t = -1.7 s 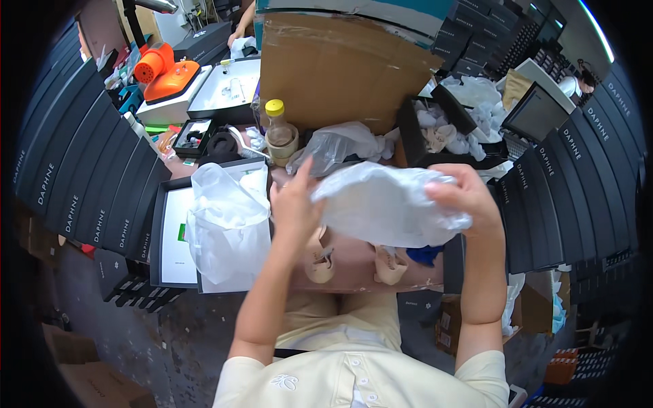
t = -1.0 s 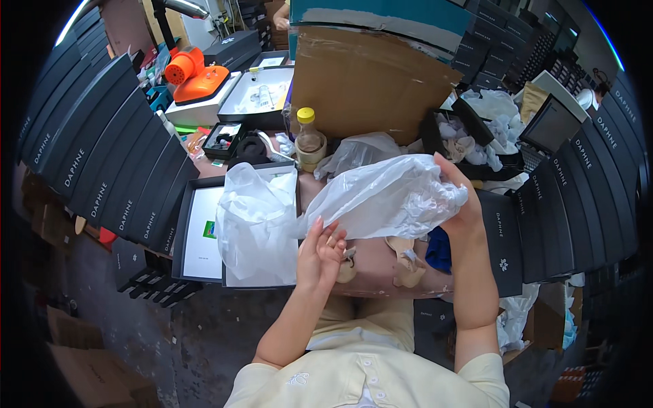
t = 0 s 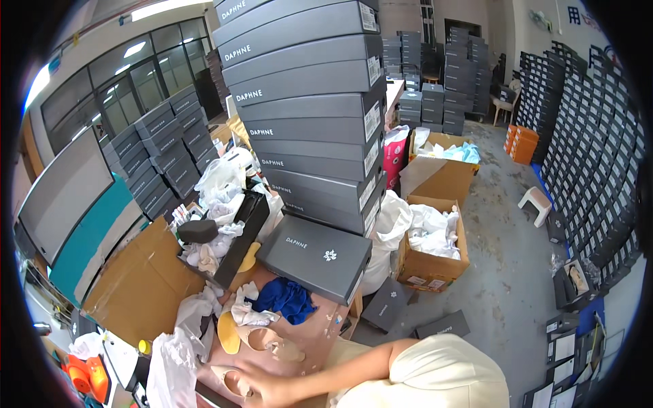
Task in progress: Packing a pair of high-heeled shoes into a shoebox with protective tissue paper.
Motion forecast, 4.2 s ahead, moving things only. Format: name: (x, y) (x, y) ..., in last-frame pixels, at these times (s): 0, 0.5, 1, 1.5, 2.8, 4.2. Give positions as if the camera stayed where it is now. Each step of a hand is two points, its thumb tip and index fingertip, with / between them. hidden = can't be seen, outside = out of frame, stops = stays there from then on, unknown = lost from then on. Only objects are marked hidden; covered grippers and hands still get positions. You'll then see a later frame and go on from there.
beige high-heeled shoe: (235, 381) (279, 389) (204, 392) (232, 405) outside outside
translucent white tissue sheet: (173, 372) (228, 363) (221, 360) (227, 380) (237, 389) (241, 382)
left hand: (180, 403)/(179, 392) (225, 379)/(216, 373) (237, 393)/(233, 384) outside/(243, 396) outside/(266, 393) (274, 383)/(266, 379)
right hand: (244, 399)/(225, 369) (339, 392)/(327, 375) outside/(253, 391) outside (263, 395)/(237, 393) (259, 374)/(228, 373)

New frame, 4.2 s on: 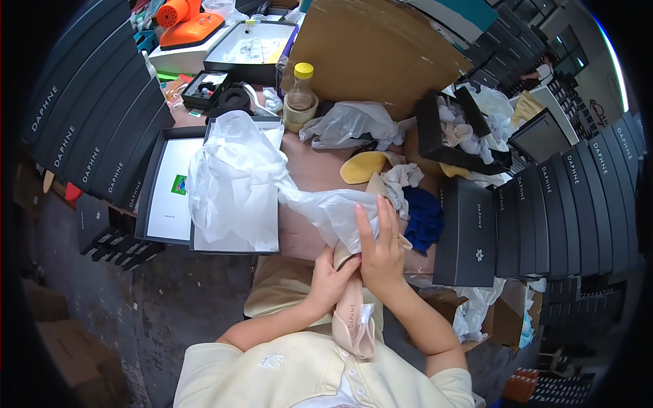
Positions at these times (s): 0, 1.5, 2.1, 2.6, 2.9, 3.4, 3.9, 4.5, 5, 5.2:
beige high-heeled shoe: (351, 298) (355, 278) (305, 189) stops
beige high-heeled shoe: (381, 196) (381, 196) (381, 196) (381, 196) (381, 196) (477, 289) (394, 246) (348, 265) (343, 302) (339, 310)
translucent white tissue sheet: (335, 212) (337, 232) (305, 162) stops
translucent white tissue sheet: (352, 124) (352, 124) (347, 128) (381, 180) (355, 185) (356, 182) (362, 206) (335, 218) (355, 235) (361, 240)
left hand: (358, 255)/(350, 238) (342, 247)/(335, 223) (339, 266)/(335, 254) (359, 175)/(354, 157) (332, 188)/(339, 177) (339, 183)/(338, 178) (336, 222)/(347, 219) (341, 242)/(343, 242) (344, 262)/(355, 255) (349, 257)/(354, 247)
right hand: (367, 237)/(364, 207) (349, 222)/(340, 194) (359, 130)/(352, 117) (422, 135)/(417, 137) (430, 238)/(430, 191) (470, 350)/(471, 318) (375, 277)/(387, 261) (385, 214)/(385, 206) (368, 274)/(367, 261) (360, 287)/(366, 269)

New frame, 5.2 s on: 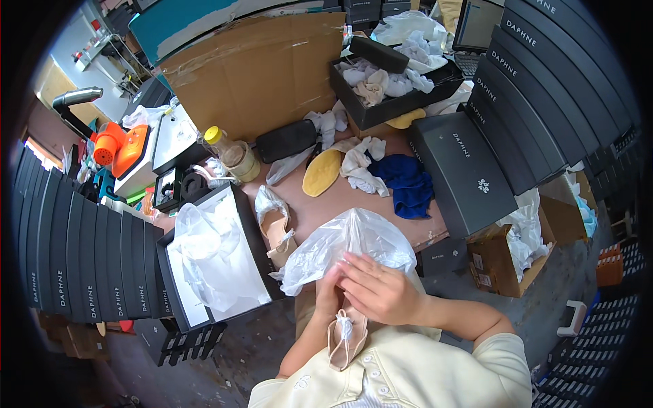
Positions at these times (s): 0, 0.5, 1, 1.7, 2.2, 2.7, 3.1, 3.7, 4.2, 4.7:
beige high-heeled shoe: (276, 228) (276, 228) (276, 228) (276, 228) (276, 228) (276, 228) (276, 228) (276, 228) (292, 236) (369, 239)
beige high-heeled shoe: (349, 321) (362, 302) (350, 323) (367, 315) (344, 293) (355, 292) (366, 281) (370, 214) (358, 213) (358, 213)
translucent white tissue sheet: (269, 201) (269, 201) (269, 201) (269, 201) (269, 201) (269, 201) (269, 201) (269, 201) (272, 204) (312, 216)
translucent white tissue sheet: (345, 245) (377, 247) (333, 255) (343, 261) (350, 247) (352, 245) (361, 233) (348, 184) (358, 179) (358, 179)
white fabric shoe bag: (211, 253) (211, 253) (211, 253) (211, 253) (211, 253) (211, 253) (211, 253) (211, 253) (142, 240) (261, 253)
left hand: (337, 270)/(344, 254) (361, 262)/(348, 246) (337, 269)/(337, 257) (361, 267)/(364, 258) (340, 261)/(334, 240) (351, 272)/(332, 243) (352, 266)/(335, 234) (166, 227)/(136, 230) (98, 208)/(95, 194) (264, 186)/(254, 178)
right hand: (353, 295)/(344, 279) (460, 256)/(476, 218) (362, 293)/(351, 278) (377, 280)/(365, 227) (357, 283)/(351, 270) (358, 253)/(347, 229) (362, 254)/(339, 226) (329, 197)/(310, 168) (313, 266)/(310, 241) (447, 253)/(410, 250)

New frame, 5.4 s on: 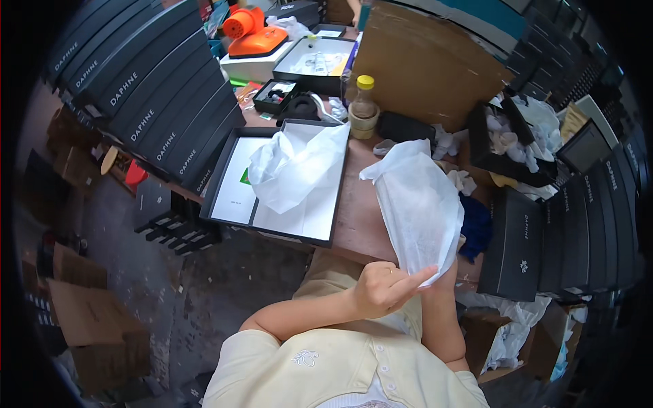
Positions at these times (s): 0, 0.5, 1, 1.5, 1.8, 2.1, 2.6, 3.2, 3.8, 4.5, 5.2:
beige high-heeled shoe: (420, 224) (397, 186) hidden hidden hidden hidden hidden hidden hidden hidden hidden
beige high-heeled shoe: (445, 221) (445, 221) (445, 221) (445, 221) (445, 221) (445, 221) (445, 221) (445, 221) (445, 221) (445, 221) (472, 298)
translucent white tissue sheet: (438, 200) (438, 200) (438, 200) (438, 200) (438, 200) (438, 200) (438, 200) (438, 200) (438, 200) (444, 219) (450, 243)
white fabric shoe bag: (416, 209) (391, 170) (279, 158) (206, 170) (249, 156) (294, 133) (297, 198) (300, 193) (293, 205) (300, 187) (300, 187)
white fabric shoe bag: (294, 165) (294, 165) (362, 164) (387, 164) (436, 142) (436, 142) (436, 142) (436, 142) (436, 142) (419, 139) (389, 189)
white divider strip: hidden hidden hidden hidden hidden hidden hidden (280, 107) (307, 166) (336, 157) (336, 157)
left hand: (418, 286)/(433, 266) (353, 184)/(372, 178) (260, 203)/(257, 184) (200, 212)/(214, 197) (246, 208)/(249, 193) (254, 188)/(268, 166) (281, 215)/(273, 186) (305, 228)/(297, 214) (296, 165)/(295, 150) (431, 190)/(435, 140) (432, 169)/(422, 158)
right hand: (449, 237)/(429, 220) (428, 209)/(416, 193) (357, 272)/(340, 255) (438, 158)/(434, 151) (358, 200)/(386, 146) (306, 135)/(295, 133) (291, 196)/(293, 194) (306, 141)/(311, 135) (305, 196)/(309, 193) (439, 174)/(432, 182) (507, 330)/(496, 330)

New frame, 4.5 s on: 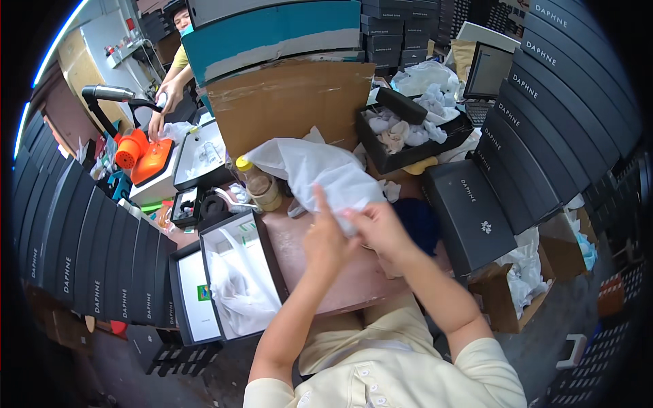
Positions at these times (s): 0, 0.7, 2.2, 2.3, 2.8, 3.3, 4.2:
beige high-heeled shoe: (390, 260) (440, 302) hidden hidden hidden hidden hidden
translucent white tissue sheet: (379, 240) (401, 255) hidden hidden hidden hidden hidden
white fabric shoe bag: (321, 178) (323, 238) (321, 267) (341, 273) (401, 269) (404, 301) (258, 270)
left hand: (348, 229)/(322, 187) (338, 211)/(324, 205) (367, 262)/(378, 259) (415, 275)/(428, 277) (452, 346)/(463, 322) (394, 302)/(405, 293) (251, 291)/(234, 276)
right hand: (344, 215)/(344, 223) (493, 307)/(485, 309) (374, 295)/(382, 219) (363, 296)/(363, 248) (408, 307)/(395, 274) (385, 304)/(405, 262) (217, 256)/(210, 239)

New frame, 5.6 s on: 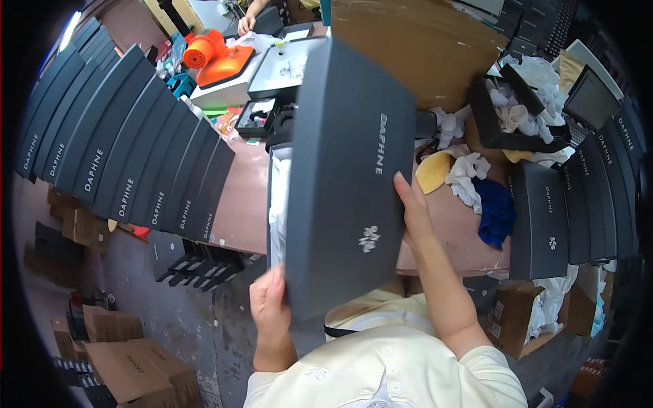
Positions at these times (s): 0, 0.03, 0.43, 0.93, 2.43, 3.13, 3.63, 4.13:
dark DAPHNE shoebox lid: (352, 184) (354, 189) (310, 201) (329, 222) (566, 215) stops
closed dark DAPHNE shoebox: (102, 128) (102, 128) (102, 128) (102, 128) (89, 132) (264, 191) (371, 228) (384, 223)
blue cloth: (495, 211) (495, 211) (495, 211) (495, 211) (495, 207) (573, 244) (571, 197) (379, 244)
left hand: (253, 279)/(262, 260) (255, 259)/(262, 240) (266, 198)/(272, 194) (284, 220)/(296, 206) (85, 202)/(76, 213) (255, 298)/(251, 302) (390, 316)/(389, 306) (340, 297)/(319, 265)
right hand: (397, 187)/(388, 163) (395, 182)/(384, 168) (335, 179)/(352, 165) (362, 199)/(368, 186) (503, 216)/(512, 203) (558, 241)/(565, 227) (573, 209)/(580, 197) (387, 254)/(390, 227)

